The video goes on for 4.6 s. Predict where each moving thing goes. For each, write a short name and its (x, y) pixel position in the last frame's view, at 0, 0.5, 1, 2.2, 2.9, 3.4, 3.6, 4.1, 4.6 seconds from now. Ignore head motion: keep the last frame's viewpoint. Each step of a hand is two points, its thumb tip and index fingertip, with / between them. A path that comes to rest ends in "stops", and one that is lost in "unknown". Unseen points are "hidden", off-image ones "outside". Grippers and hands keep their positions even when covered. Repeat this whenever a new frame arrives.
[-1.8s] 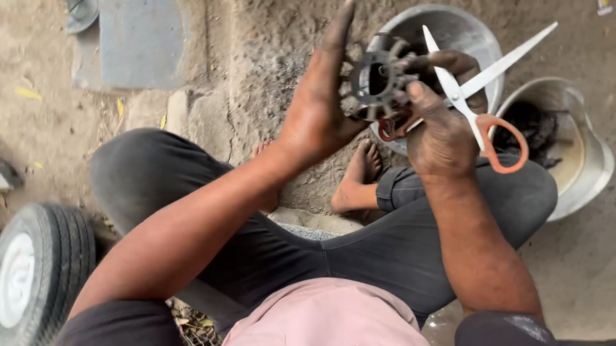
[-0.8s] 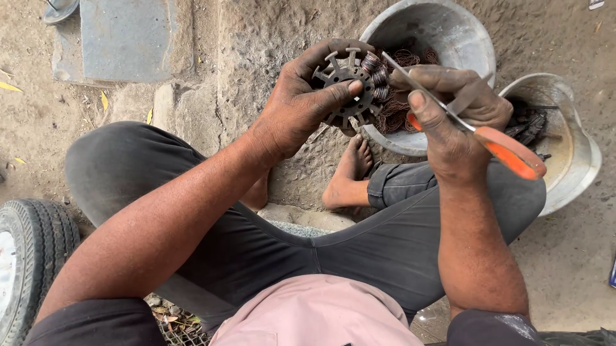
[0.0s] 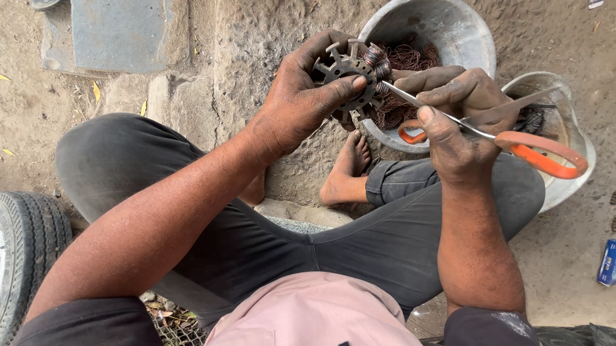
round toothed metal stator with copper windings: (351, 81) (354, 86) (357, 39) (377, 57) (395, 89) (400, 67) (381, 60) (398, 47) (443, 72)
orange-handled scissors: (462, 125) (443, 142) (397, 99) (491, 76) (500, 91) (505, 87) (496, 83) (520, 68) (571, 91)
left hand: (359, 78)/(357, 44) (361, 91)/(356, 56) (360, 41)/(357, 18) (388, 59)/(391, 34) (402, 85)/(410, 57) (412, 82)/(415, 38) (394, 76)/(386, 41) (410, 63)/(419, 28) (449, 66)/(457, 45)
right hand: (423, 98)/(429, 94) (403, 106)/(409, 106) (385, 67)/(389, 62) (454, 68)/(455, 69) (471, 100)/(467, 98) (470, 91)/(471, 81) (455, 84)/(456, 78) (512, 44)/(490, 45) (529, 81)/(535, 66)

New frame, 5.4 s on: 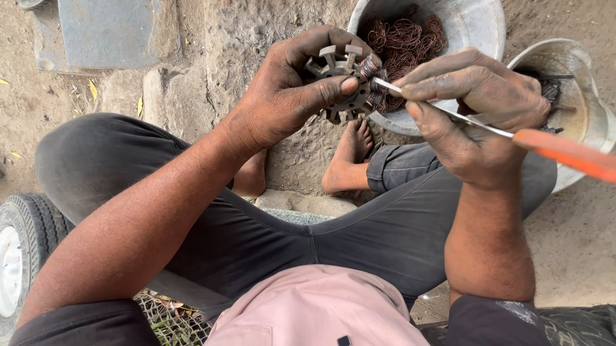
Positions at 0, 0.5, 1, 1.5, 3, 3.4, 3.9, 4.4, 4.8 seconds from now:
round toothed metal stator with copper windings: (343, 84) (343, 124) (329, 113) (348, 104) (332, 102) (333, 107) (325, 71) (316, 56) (320, 42)
orange-handled scissors: (472, 121) (460, 107) (459, 96) (459, 85) (432, 88) (424, 96) (399, 99) (386, 81) (330, 92)
left hand: (356, 85)/(366, 57) (351, 132)/(364, 111) (337, 123)/(353, 93) (354, 118)/(370, 83) (344, 105)/(354, 82) (338, 108)/(355, 81) (337, 81)/(334, 45) (326, 76)/(318, 35) (328, 56)/(318, 27)
right hand: (412, 95)/(418, 90) (406, 122)/(407, 113) (433, 101)/(420, 97) (432, 85)/(423, 88) (394, 92)/(397, 88) (377, 101)/(391, 100) (352, 84)/(369, 81) (342, 68)/(357, 68) (306, 67)/(315, 67)

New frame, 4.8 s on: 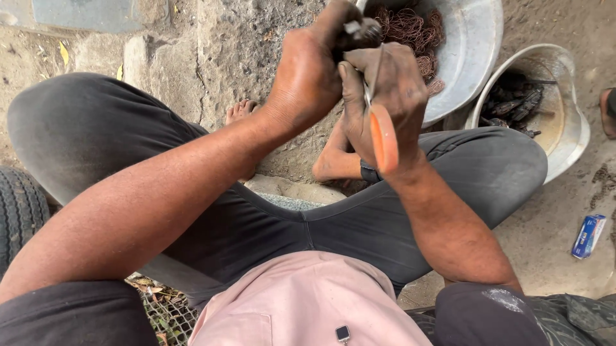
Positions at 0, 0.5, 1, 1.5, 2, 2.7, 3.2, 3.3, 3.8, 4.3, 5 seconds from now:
round toothed metal stator with copper windings: (358, 33) (387, 71) (388, 65) (385, 56) (367, 78) (360, 80) (345, 96) (350, 92) (354, 28) (337, 42) (352, 76)
orange-handled scissors: (370, 96) (504, 104) (515, 108) (499, 118) (398, 132) (412, 147) (386, 137) (385, 140) (390, 91) (377, 114) (363, 125)
left hand: (364, 50)/(360, 13) (398, 84)/(404, 42) (400, 78)/(405, 40) (394, 79)/(391, 49) (368, 92)/(371, 71) (352, 49)/(372, 4) (330, 60)/(370, 63) (338, 56)/(372, 64) outside (342, 19)/(379, 2) (328, 46)/(374, 45)
right hand: (344, 62)/(355, 64) (460, 92)/(465, 81) (472, 83)/(480, 84) (465, 94)/(468, 91) (379, 92)/(386, 94) (371, 94)/(384, 95) (365, 123)/(345, 123) (364, 128)/(342, 131) (375, 129)/(365, 121) (438, 167)/(388, 115) (351, 181)/(350, 141)

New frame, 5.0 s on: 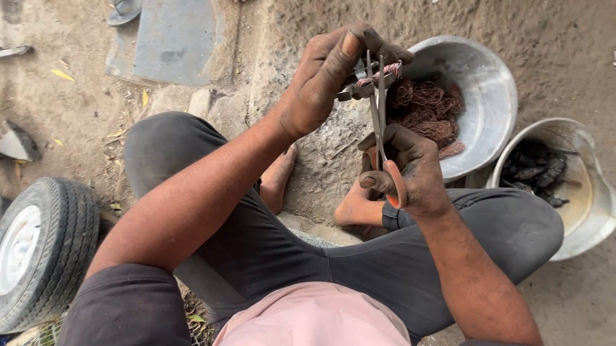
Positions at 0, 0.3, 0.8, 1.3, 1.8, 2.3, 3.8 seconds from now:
round toothed metal stator with copper windings: (370, 81) (358, 91) (385, 84) (366, 92) (353, 73) (349, 41) (402, 96)
orange-handled scissors: (379, 136) (371, 145) (385, 146) (377, 157) (388, 158) (394, 129) (421, 108)
left hand: (350, 49)/(390, 62) (344, 66)/(386, 65) (388, 94)/(406, 55) (373, 131)/(385, 56) (331, 48)/(372, 40) (332, 2)/outside (402, 68)/(396, 66)
right hand: (364, 184)/(366, 152) (356, 185)/(362, 163) (363, 181)/(374, 151) (365, 191)/(365, 168) (378, 196)/(376, 154) (370, 154)/(386, 122) (413, 113)/(424, 109)

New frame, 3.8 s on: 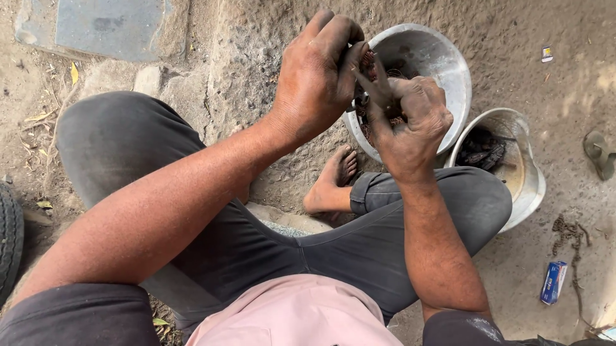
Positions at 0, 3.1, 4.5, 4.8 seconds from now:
round toothed metal stator with copper windings: (360, 75) hidden (368, 96) (365, 86)
orange-handled scissors: (379, 88) (321, 144) stops
right hand: (371, 93)/(382, 90) (404, 112)/(393, 117) (403, 100)/(396, 107) (433, 106)/(424, 107)

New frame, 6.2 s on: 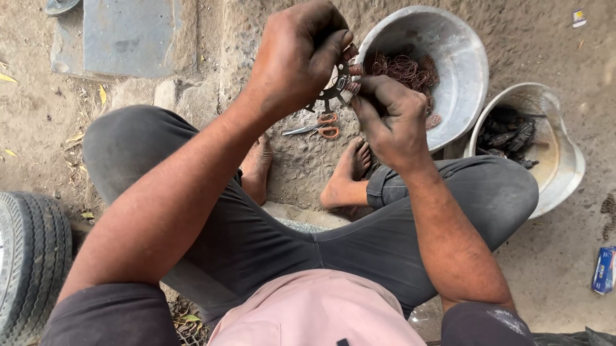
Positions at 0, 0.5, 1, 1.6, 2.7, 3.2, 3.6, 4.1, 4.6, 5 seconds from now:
round toothed metal stator with copper windings: (339, 79) (344, 77) (347, 64) (336, 71) (349, 91) (340, 82) (338, 76) (344, 90) (341, 91) (347, 85)
left hand: (343, 34)/(336, 33) (348, 43)/(333, 42) (346, 21)/(341, 24) (339, 23)/(335, 29) (356, 51)/(346, 50) (346, 39)/(343, 45) (339, 31)/(337, 35) (353, 51)/(345, 53) (348, 47)/(344, 51) (352, 45)/(346, 42)
right hand: (364, 89)/(356, 86) (365, 89)/(361, 93) (379, 96)/(371, 102) (376, 91)/(372, 91) (365, 94)/(367, 86) (377, 90)/(376, 97) (368, 94)/(370, 99) (375, 95)/(370, 101) (380, 102)/(373, 91) (379, 99)/(376, 104)

